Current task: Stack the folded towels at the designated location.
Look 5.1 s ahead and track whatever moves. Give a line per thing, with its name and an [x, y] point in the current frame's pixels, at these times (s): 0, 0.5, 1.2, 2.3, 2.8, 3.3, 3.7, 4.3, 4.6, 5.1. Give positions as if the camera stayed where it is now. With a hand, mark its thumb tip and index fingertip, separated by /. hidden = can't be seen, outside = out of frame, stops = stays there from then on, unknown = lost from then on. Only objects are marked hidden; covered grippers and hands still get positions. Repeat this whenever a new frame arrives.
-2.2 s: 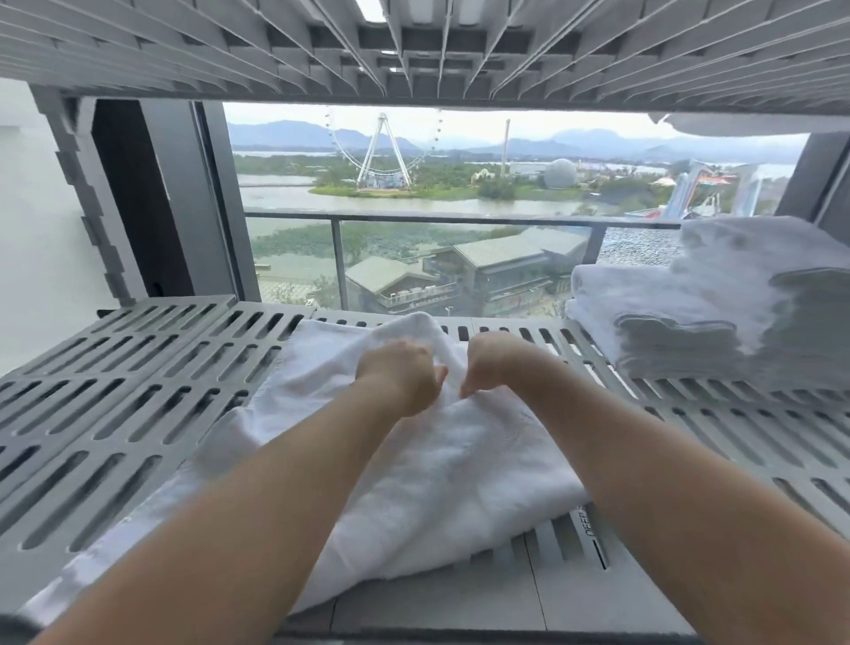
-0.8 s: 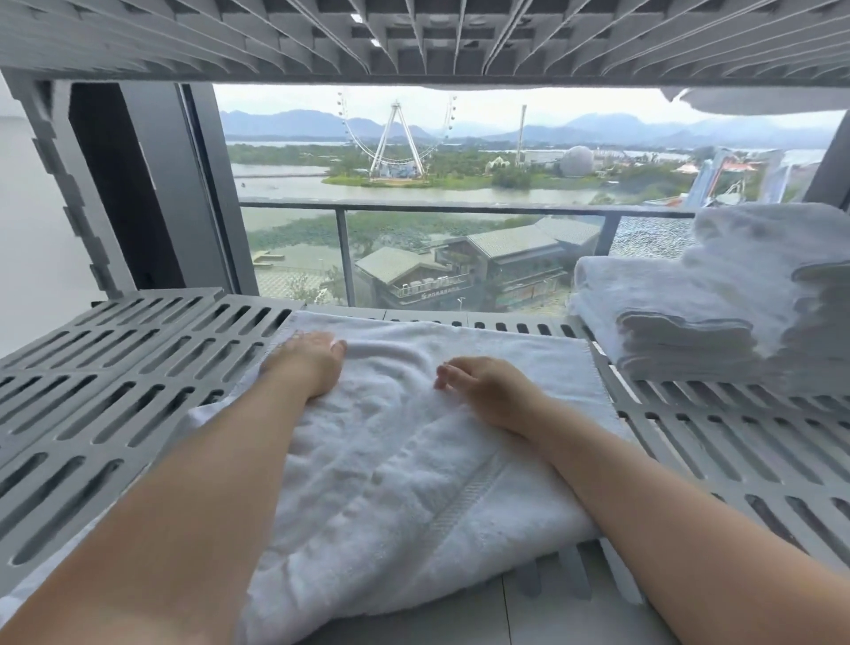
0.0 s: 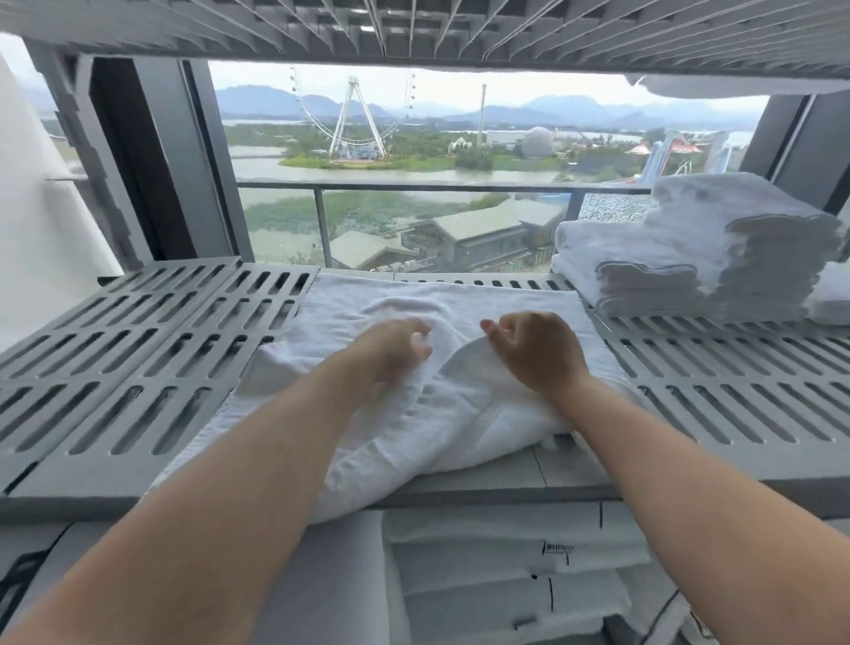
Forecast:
white towel: [412, 379] [462, 420] [492, 460] [461, 423] [456, 409] [460, 389] [460, 380] [445, 375] [447, 382] [447, 413]
left hand: [425, 342]/[427, 327] [508, 486]/[449, 471] [534, 561]/[522, 540] [427, 347]/[423, 327] [422, 317]/[402, 298] [375, 290]/[386, 283] [365, 279]/[369, 285] [330, 280]/[343, 284] [350, 272]/[346, 284] [341, 278]/[334, 292]
right hand: [489, 321]/[515, 352] [558, 423]/[566, 417] [692, 504]/[692, 516] [535, 355]/[528, 346] [517, 309]/[515, 302] [522, 289]/[508, 286] [510, 288]/[508, 294] [508, 278]/[494, 275] [496, 276]/[496, 278] [529, 289]/[532, 290]

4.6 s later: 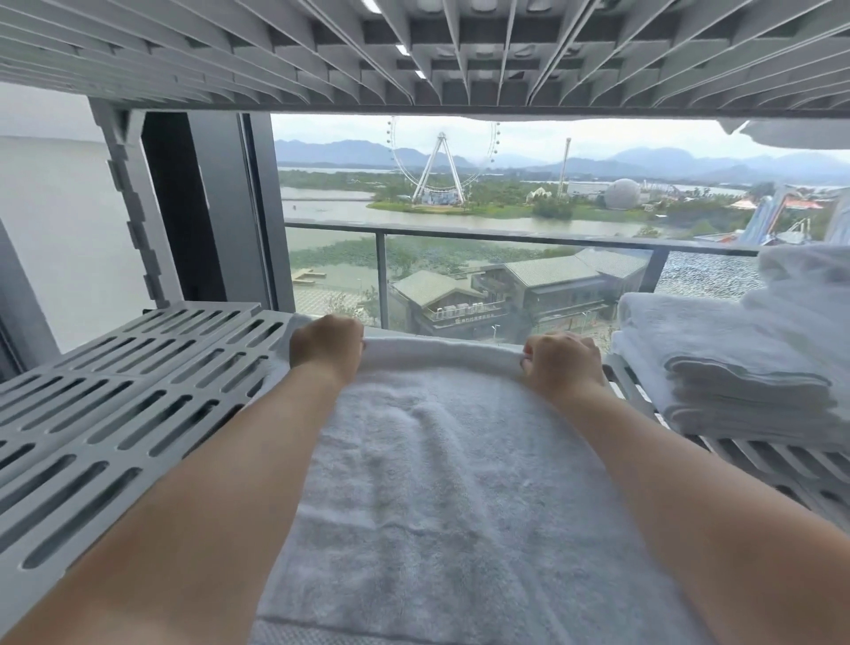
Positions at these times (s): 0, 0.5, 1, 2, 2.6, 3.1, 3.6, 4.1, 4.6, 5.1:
white towel: [452, 485] [433, 542] [423, 576] [441, 580] [426, 561] [434, 551] [431, 533] [406, 544] [408, 571] outside
left hand: [351, 336]/[346, 349] [325, 348]/[317, 363] [287, 404]/[279, 422] [327, 421]/[307, 444] [364, 395]/[355, 396] [353, 376]/[340, 384] [352, 405]/[352, 370] [360, 443]/[361, 425] [350, 571]/[358, 508] outside
right hand: [530, 355]/[531, 356] [565, 384]/[569, 385] [590, 459]/[592, 461] [618, 499]/[576, 475] [539, 428]/[521, 400] [521, 380]/[539, 409] [517, 380]/[529, 379] [432, 450]/[438, 453] [429, 577]/[429, 555] outside

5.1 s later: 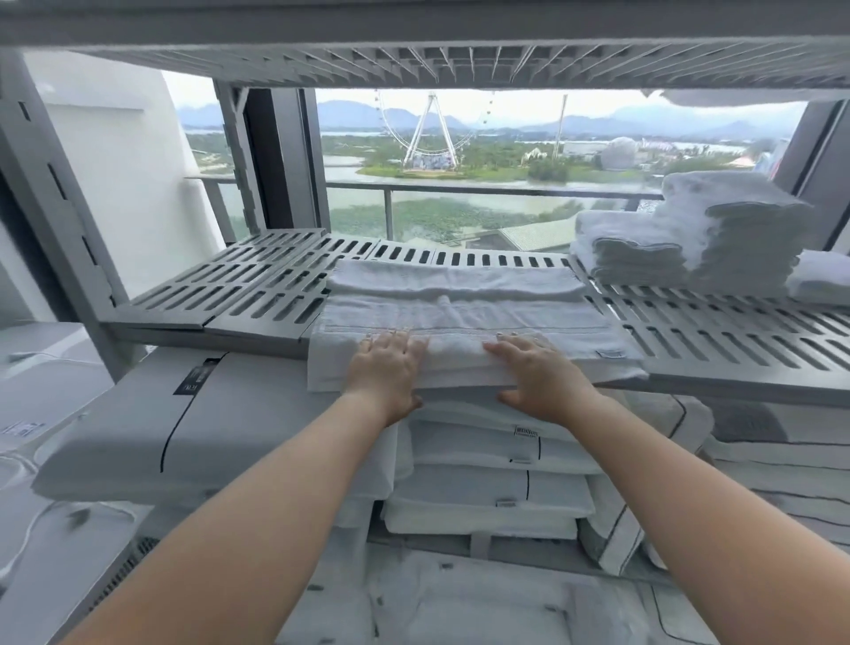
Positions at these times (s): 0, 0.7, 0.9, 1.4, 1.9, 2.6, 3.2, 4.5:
white towel: [465, 326] [473, 322] [473, 319] [469, 305] [473, 278] [464, 296] [475, 296] [455, 297]
left hand: [425, 397]/[421, 334] [398, 359]/[416, 339] [385, 355]/[410, 347] [363, 324]/[382, 322] [378, 244]/[393, 240] [393, 264]/[396, 270] [450, 254]/[448, 254] [488, 265]/[483, 268]
right hand: [497, 393]/[487, 341] [566, 366]/[542, 342] [576, 363]/[545, 341] [587, 338]/[572, 330] [561, 259]/[559, 259] [527, 260]/[523, 263] [543, 258]/[532, 256] [539, 269]/[549, 267]

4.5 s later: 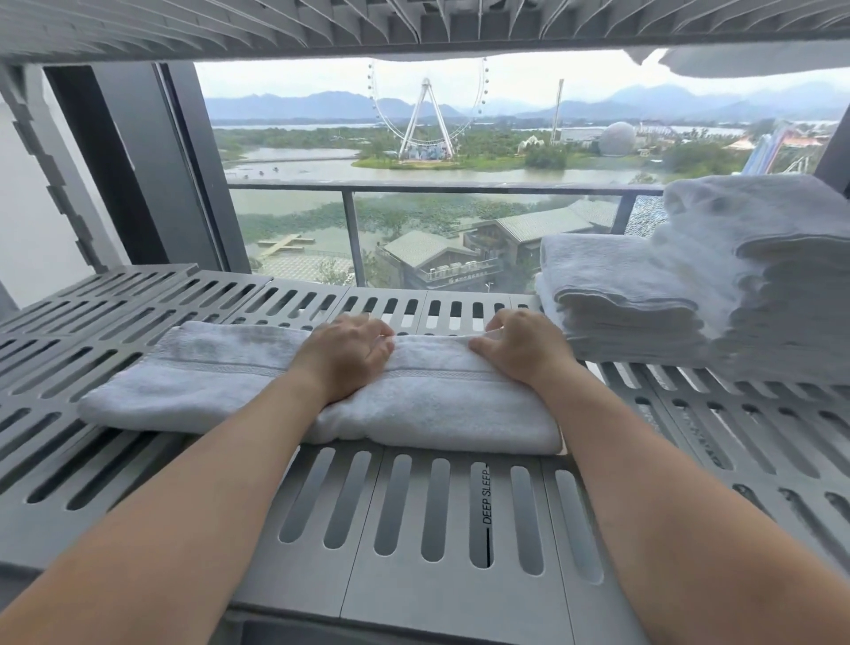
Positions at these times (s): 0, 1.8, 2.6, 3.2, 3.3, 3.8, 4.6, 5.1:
white towel: [339, 390] [303, 377] [217, 382] [237, 372] [237, 372] [233, 379] [231, 384] [228, 419]
left hand: [389, 338]/[388, 336] [297, 370]/[296, 339] [113, 293]/[184, 313] [133, 363]/[175, 317] [125, 357]/[174, 311] [153, 329]/[187, 316] [191, 348]/[199, 325] [185, 399]/[138, 384]
right hand: [472, 340]/[491, 330] [321, 247]/[321, 256] [159, 314]/[167, 320] [153, 339]/[173, 334] [153, 349]/[177, 327] [212, 338]/[249, 315] [194, 364]/[225, 359] [278, 382]/[314, 367]

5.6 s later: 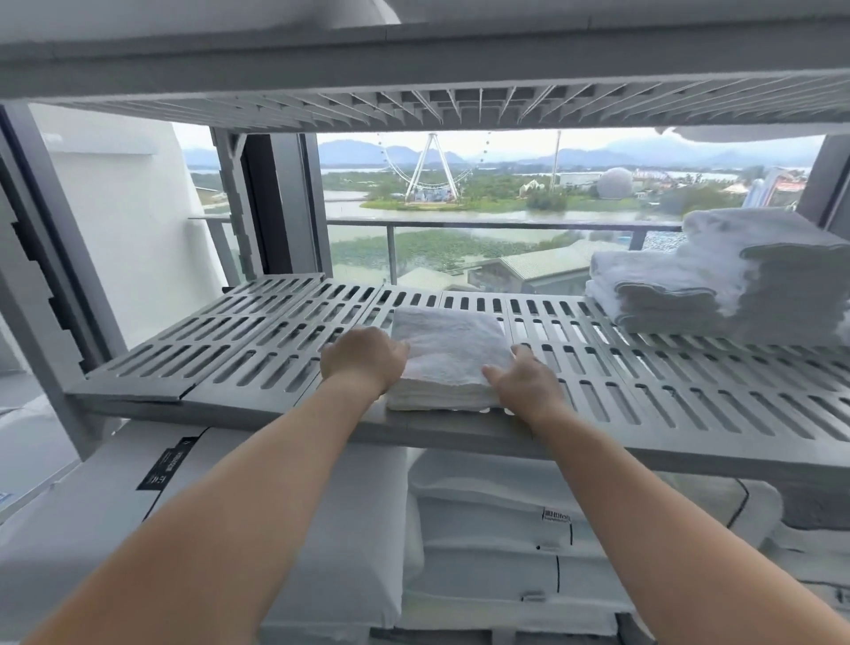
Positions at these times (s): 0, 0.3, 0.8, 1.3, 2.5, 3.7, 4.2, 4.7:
white towel: [448, 356] [448, 353] [450, 354] [487, 352] outside outside outside outside
left hand: [403, 339]/[378, 366] [430, 355]/[414, 330] [446, 363]/[424, 330] [481, 363]/[470, 316] outside outside outside outside
right hand: [488, 365]/[513, 349] [489, 370]/[503, 341] [493, 371]/[489, 339] [511, 367]/[528, 337] outside outside outside outside

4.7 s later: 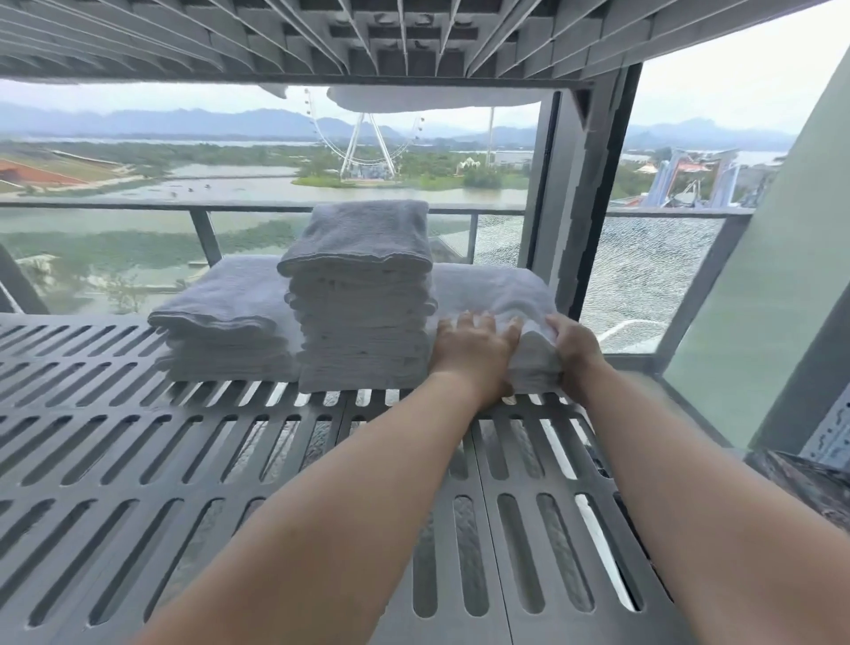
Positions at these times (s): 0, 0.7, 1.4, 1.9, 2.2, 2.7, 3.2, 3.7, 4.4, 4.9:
left hand: [513, 386]/[515, 312] [454, 373]/[452, 353] [256, 233]/[281, 251] [306, 237]/[341, 256] [314, 245]/[344, 260] [402, 252]/[406, 218] [426, 294]/[434, 268] [201, 228]/[212, 230] [220, 302]/[237, 307] [169, 327]/[181, 336]
right hand: [545, 318]/[524, 325] [498, 271]/[497, 251] [310, 219]/[328, 217] [330, 244]/[351, 246] [334, 285]/[358, 258] [430, 323]/[441, 301] [451, 325]/[464, 329] [265, 353]/[264, 337] [208, 313]/[234, 314] [212, 318]/[228, 323]

